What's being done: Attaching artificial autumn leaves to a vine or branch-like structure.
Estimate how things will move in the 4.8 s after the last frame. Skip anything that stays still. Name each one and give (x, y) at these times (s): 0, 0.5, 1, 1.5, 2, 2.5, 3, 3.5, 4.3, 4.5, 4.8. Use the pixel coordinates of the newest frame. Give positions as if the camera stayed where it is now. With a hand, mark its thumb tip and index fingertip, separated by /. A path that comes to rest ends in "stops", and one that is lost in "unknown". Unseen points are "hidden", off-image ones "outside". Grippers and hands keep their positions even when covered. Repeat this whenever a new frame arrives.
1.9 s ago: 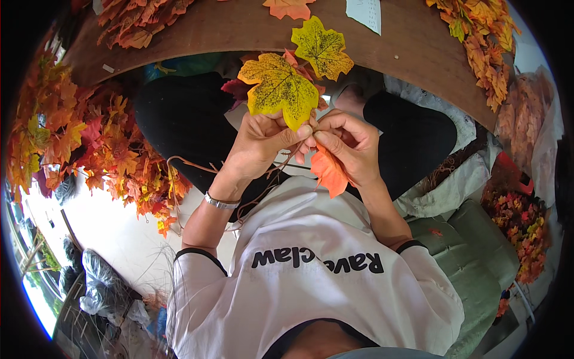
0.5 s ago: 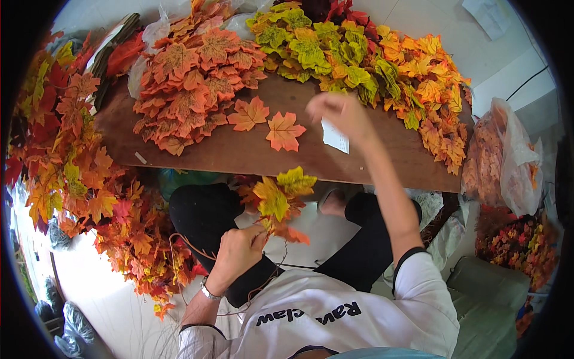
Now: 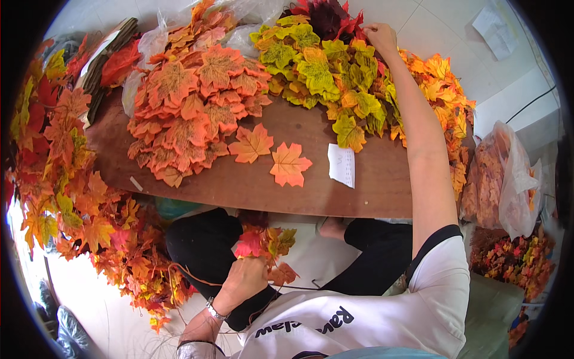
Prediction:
brown vine branch with autumn leaves: (265, 251) (274, 244) (280, 247) (276, 251) (280, 254) (279, 249) (281, 247) (283, 249) (287, 249) stops
purple and red leaf sprig: (357, 29) (353, 23) (391, 49) (301, 299) (283, 295) (282, 281) (282, 277) (287, 281) (290, 284) (290, 283) (296, 286)
left hand: (267, 268)/(261, 269) (270, 259)/(269, 259) (270, 262)/(279, 249) (269, 252)/(277, 233) (271, 254)/(274, 240) (276, 247)/(276, 241) (277, 244)/(281, 241) (279, 245)/(282, 245) (284, 248)/(286, 249) (286, 250)/(286, 252) (288, 250)/(288, 253)
right hand: (365, 27)/(365, 27) (363, 20)/(366, 17) (401, 28)/(395, 23) (313, 281)/(312, 280) (296, 270)/(294, 266) (296, 258)/(295, 252) (291, 254)/(290, 246) (295, 256)/(298, 240) (295, 258)/(299, 240) stops

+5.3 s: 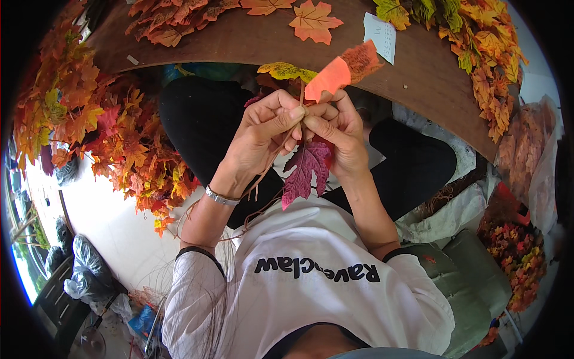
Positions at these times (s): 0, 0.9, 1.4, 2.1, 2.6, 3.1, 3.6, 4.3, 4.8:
brown vine branch with autumn leaves: (301, 109) (284, 124) (274, 102) (275, 90) (282, 88) (297, 96) (272, 87) (304, 95) (312, 104)
purple and red leaf sprig: (309, 166) (310, 160) (313, 133) (313, 116) (316, 111) (332, 127) (317, 107) (330, 83) (339, 90)
yellow-orange maple leaf sprig: hidden hidden hidden hidden hidden outside hidden (333, 147) (334, 155)
left hand: (297, 107)/(298, 114) (278, 149)/(291, 156) (276, 136)/(281, 133) (285, 134)/(294, 133) (291, 122)/(299, 123) (309, 129)/(314, 130) (293, 113)/(293, 110) (312, 106)/(309, 107) (320, 115)/(318, 114)
right hand: (314, 119)/(319, 100) (298, 119)/(297, 94) outside unknown

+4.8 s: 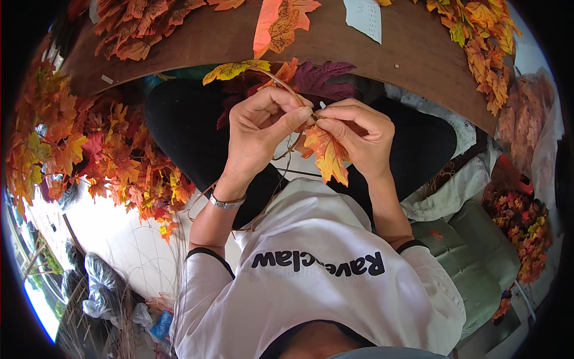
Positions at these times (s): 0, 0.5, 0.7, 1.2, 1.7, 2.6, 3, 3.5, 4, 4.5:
brown vine branch with autumn leaves: (296, 99) (293, 103) (296, 103) (295, 104) (296, 104) (302, 102) (305, 103) (302, 113) (277, 111) (251, 125)
purple and red leaf sprig: (323, 81) (321, 86) (322, 84) (323, 86) (324, 87) (327, 84) (326, 85) (314, 80) (274, 86) (270, 69)
yellow-orange maple leaf sprig: (326, 151) (326, 157) (327, 156) (327, 157) (327, 159) (333, 150) (332, 151) (336, 129) (322, 103) (278, 122)
left hand: (306, 111)/(303, 110) (307, 121)/(303, 118) (306, 121)/(302, 118) (307, 123)/(303, 120) (305, 121)/(301, 120) (309, 119)/(310, 114) (309, 116)/(311, 112) (284, 124)/(304, 137) (262, 141)/(282, 137) (244, 153)/(254, 155)
right hand: (323, 124)/(322, 114) (323, 130)/(321, 120) (323, 128)/(321, 120) (322, 129)/(320, 121) (320, 131)/(317, 124) (320, 123)/(318, 119) (319, 124)/(316, 120) (322, 99)/(314, 99) (299, 76)/(294, 78) (264, 95)/(262, 94)

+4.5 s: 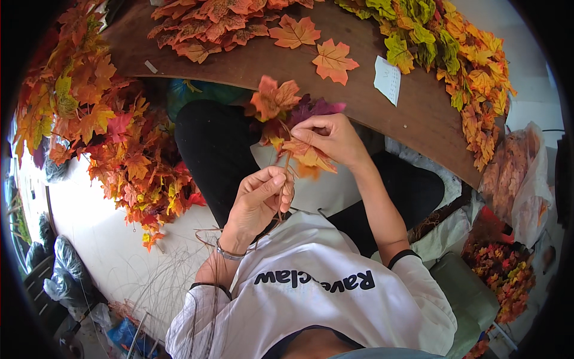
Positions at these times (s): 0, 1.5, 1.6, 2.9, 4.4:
brown vine branch with autumn leaves: (287, 153) (305, 137) (305, 137) (318, 136) (310, 119)
yellow-orange maple leaf sprig: (308, 155) (284, 100) (284, 101) (304, 96) (297, 86)
coral two-leaf maple sprig: (315, 47) (328, 184) (328, 184) (344, 176) (336, 135)
left hand: (279, 175)/(288, 178) (309, 140)/(309, 142) (309, 141)/(309, 142) (318, 139)/(322, 141) (314, 148)/(312, 146)
right hand: (301, 130)/(298, 128) (325, 155)/(325, 150) (325, 155)/(325, 150) (332, 146)/(326, 145) (484, 60)/(488, 66)

